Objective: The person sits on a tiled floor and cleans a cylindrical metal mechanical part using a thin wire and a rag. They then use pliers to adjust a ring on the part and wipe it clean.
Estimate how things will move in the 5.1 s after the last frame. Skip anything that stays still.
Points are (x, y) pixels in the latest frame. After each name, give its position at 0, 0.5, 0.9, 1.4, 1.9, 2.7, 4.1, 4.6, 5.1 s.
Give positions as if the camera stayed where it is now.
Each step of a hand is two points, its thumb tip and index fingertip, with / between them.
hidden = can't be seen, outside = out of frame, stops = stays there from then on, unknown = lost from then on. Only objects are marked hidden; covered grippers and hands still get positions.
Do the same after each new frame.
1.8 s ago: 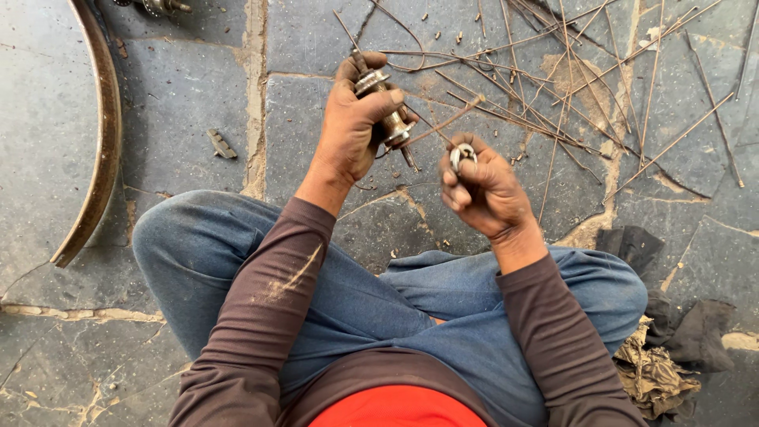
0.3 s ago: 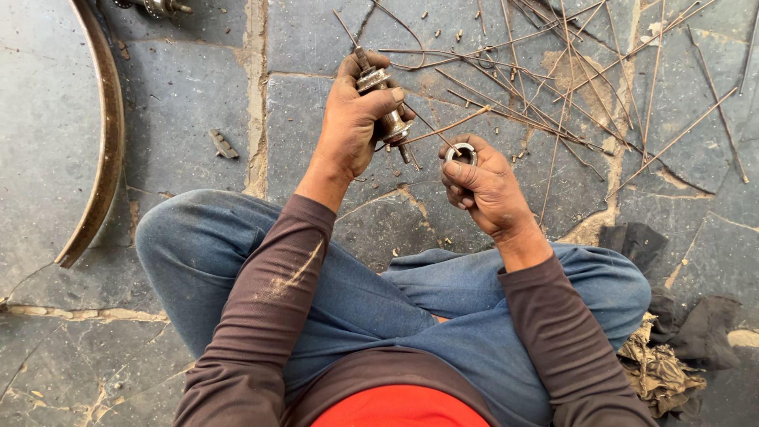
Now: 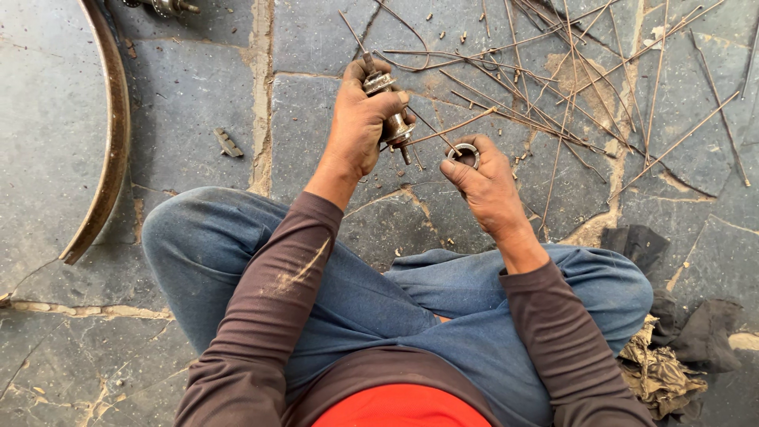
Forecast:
metal bicycle wheel hub: (388, 108) (381, 125) (383, 123) (384, 120) (392, 119) (421, 135) (397, 125) (398, 129) (388, 122)
ring-shaped metal spoke wrench: (464, 157) (446, 148) (457, 166) (421, 160) stops
thin wire spoke with nipple: (449, 128) (438, 112) (442, 110) (446, 114) (455, 138) (472, 182) (414, 172) (411, 175) (426, 166)
thin bent wire spoke: (433, 129) (417, 131) (426, 130) (426, 128) (430, 128) (445, 152) hidden (447, 146) (427, 144)
left hand: (405, 98)/(385, 67) (392, 109)/(372, 91) (391, 103)/(372, 86) (392, 102)/(374, 80) (400, 104)/(388, 83) (419, 127)/(436, 90) (379, 93)/(399, 62) (379, 89)/(400, 73) (360, 70)/(378, 73)
right hand: (443, 164)/(450, 154) (451, 146)/(454, 143) (449, 167)/(449, 163) (453, 145)/(453, 147) (456, 144)/(451, 137) (461, 158)/(445, 167) (407, 199)/(396, 161) (410, 188)/(397, 176) (421, 178)/(410, 174)

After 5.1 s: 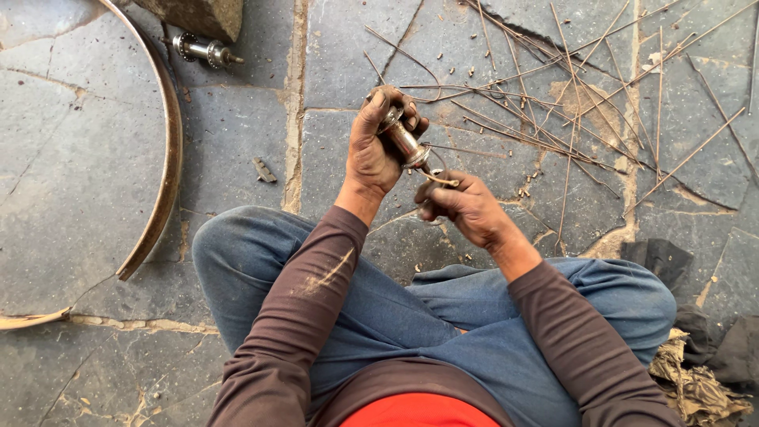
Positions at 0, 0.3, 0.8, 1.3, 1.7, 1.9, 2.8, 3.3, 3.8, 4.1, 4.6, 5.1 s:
metal bicycle wheel hub: (404, 140) (416, 147) (421, 152) (409, 144) (397, 145) (412, 145) (411, 150) (407, 145) (406, 147) (408, 140) stops
thin wire spoke with nipple: (440, 180) (455, 204) (451, 207) (443, 206) (429, 203) (423, 205) (387, 215) (397, 208) (402, 208) (404, 208) (403, 206) (406, 212)
thin bent wire spoke: (439, 158) (452, 155) (455, 157) hidden hidden hidden (437, 157) (456, 160) (436, 148) (453, 170) (533, 143) (524, 150)
left hand: (380, 98)/(395, 100) (420, 111)/(423, 110) (432, 110)/(434, 112) (404, 95)/(407, 92) (384, 96)/(397, 99) (409, 99)/(416, 103) (419, 105)/(421, 110) (415, 101)/(419, 107) (408, 100)/(411, 107) stops
right hand: (436, 191)/(426, 188) (465, 173)/(450, 180) (462, 174)/(466, 178) (447, 178)/(442, 168) (435, 183)/(438, 181) (443, 177)/(450, 173) (450, 182)/(442, 163) (475, 171)/(439, 154) (443, 176)/(434, 151) (452, 185)/(447, 162) (522, 143)/(531, 134) (548, 129)/(547, 117)

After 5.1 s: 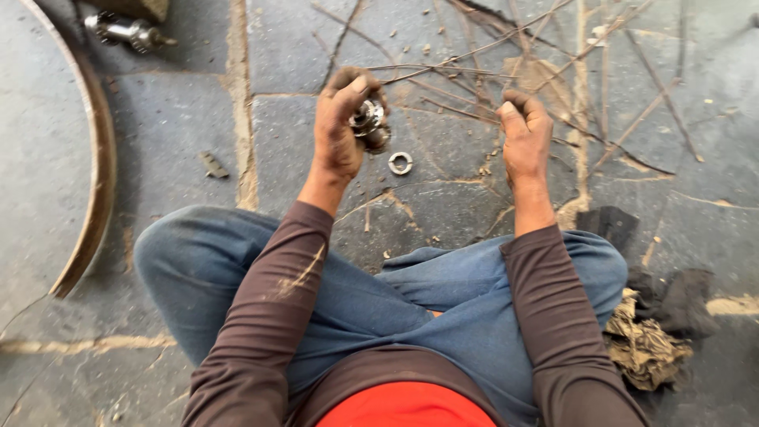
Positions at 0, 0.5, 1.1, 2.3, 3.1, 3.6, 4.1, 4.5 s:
metal bicycle wheel hub: (370, 125) (381, 131) (362, 140) (380, 110) (351, 121) (354, 129) (349, 111) (347, 108)
thin wire spoke with nipple: (369, 199) (381, 206) (407, 170) (398, 159) (410, 158) (400, 177) (387, 165) (393, 162)
left hand: (360, 84)/(371, 86) (347, 88)/(370, 92) (332, 72)/(348, 95) (374, 71)/(377, 63) (322, 70)/(342, 90) (325, 77)/(343, 97) (313, 63)/(332, 79) (306, 59)/(329, 75)
right hand: (504, 106)/(504, 93) (387, 183)/(368, 183) (399, 164)/(405, 168) (391, 169)/(388, 154) (409, 159)/(406, 154) (391, 169)/(401, 176) (379, 160)/(373, 173) (401, 156)/(412, 147)

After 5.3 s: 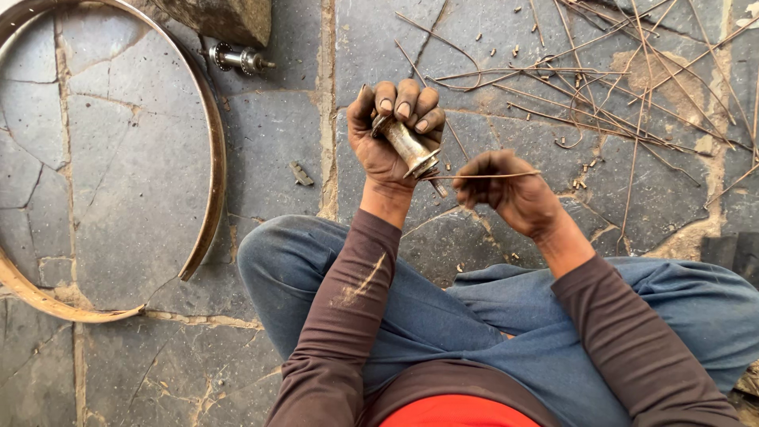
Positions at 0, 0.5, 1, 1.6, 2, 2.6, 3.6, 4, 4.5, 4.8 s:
metal bicycle wheel hub: (407, 145) (425, 151) (441, 131) (433, 135) (429, 139) stops
thin wire spoke with nipple: (486, 176) (503, 219) (461, 208) (484, 161) (503, 175) (456, 184) (497, 137) (445, 192) (441, 193) (490, 139)
left hand: (363, 88)/(384, 111) (382, 86)/(418, 104) (392, 79)/(414, 99) (386, 84)/(407, 104) (384, 84)/(406, 106) (372, 82)/(396, 101) stops
right hand: (495, 155)/(465, 171) (537, 211)/(476, 231) (461, 225)/(447, 227) (485, 167)/(478, 155) (463, 201)/(467, 177) (438, 209)/(432, 191) (482, 176)/(489, 120) (445, 243)/(436, 195) (437, 262)/(422, 220) (495, 164)/(476, 136)

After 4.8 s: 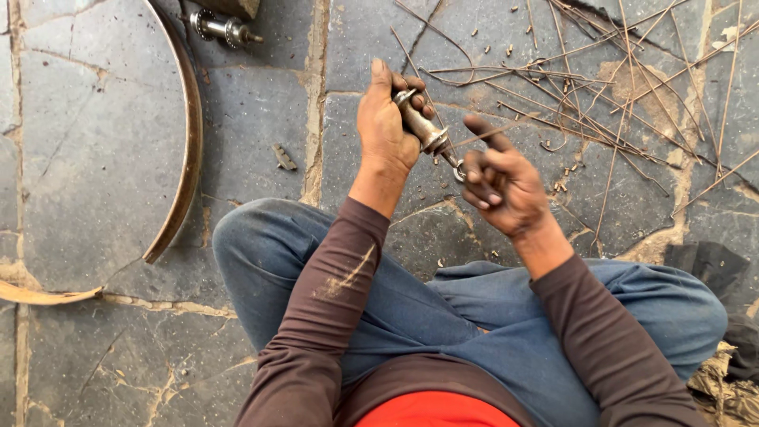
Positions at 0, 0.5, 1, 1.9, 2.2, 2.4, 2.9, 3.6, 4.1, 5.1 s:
thin wire spoke with nipple: (486, 133) (434, 183) (465, 192) (439, 211) (427, 202) (476, 146) (471, 169) (436, 203) (455, 168) (461, 197)
left hand: (370, 64)/(395, 87) (379, 66)/(403, 92) (379, 64)/(401, 89) (390, 72)/(411, 97) (381, 63)/(404, 87) (380, 61)/(406, 87) (402, 60)/(419, 89) (379, 61)/(400, 86) (384, 62)/(406, 88) (403, 68)/(415, 95)
right hand: (490, 159)/(471, 130) (419, 227)/(413, 193) (461, 218)/(449, 198) (419, 222)/(438, 219) (431, 207)/(421, 187) (462, 159)/(466, 149) (466, 179)/(462, 165) (431, 187)/(417, 190) (453, 172)/(444, 163) (460, 199)/(451, 196)

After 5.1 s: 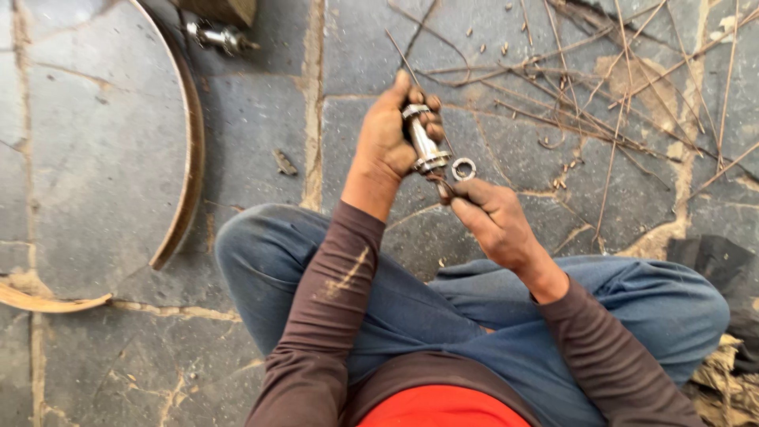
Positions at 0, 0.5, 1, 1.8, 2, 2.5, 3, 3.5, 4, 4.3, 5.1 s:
metal bicycle wheel hub: (423, 139) (463, 154) (427, 183) (428, 169) (415, 185) (423, 187) (411, 173) (382, 183) (401, 218) (428, 222) (435, 201)
thin wire spoke with nipple: (457, 198) hidden hidden (451, 244) (443, 263) (446, 271) (452, 274) (445, 306) (439, 331) (436, 344) (515, 300)
left hand: (397, 72)/(409, 98) (436, 121)/(488, 134) (427, 147)/(430, 157) (412, 124)/(435, 142) (395, 139)/(429, 150) (427, 147)/(428, 150) (391, 133)/(408, 132) (340, 137)/(375, 154) (364, 171)/(388, 195) (408, 182)/(427, 196) (403, 160)/(429, 170)
right hand: (456, 201)/(447, 197) (471, 208)/(464, 196) (439, 251)/(430, 237) (456, 253)/(446, 244) (467, 266)/(441, 259) (459, 280)/(440, 251) (460, 299)/(443, 266) (406, 257)/(380, 248) (399, 303)/(385, 300) (411, 355)/(431, 344) (609, 320)/(529, 313)

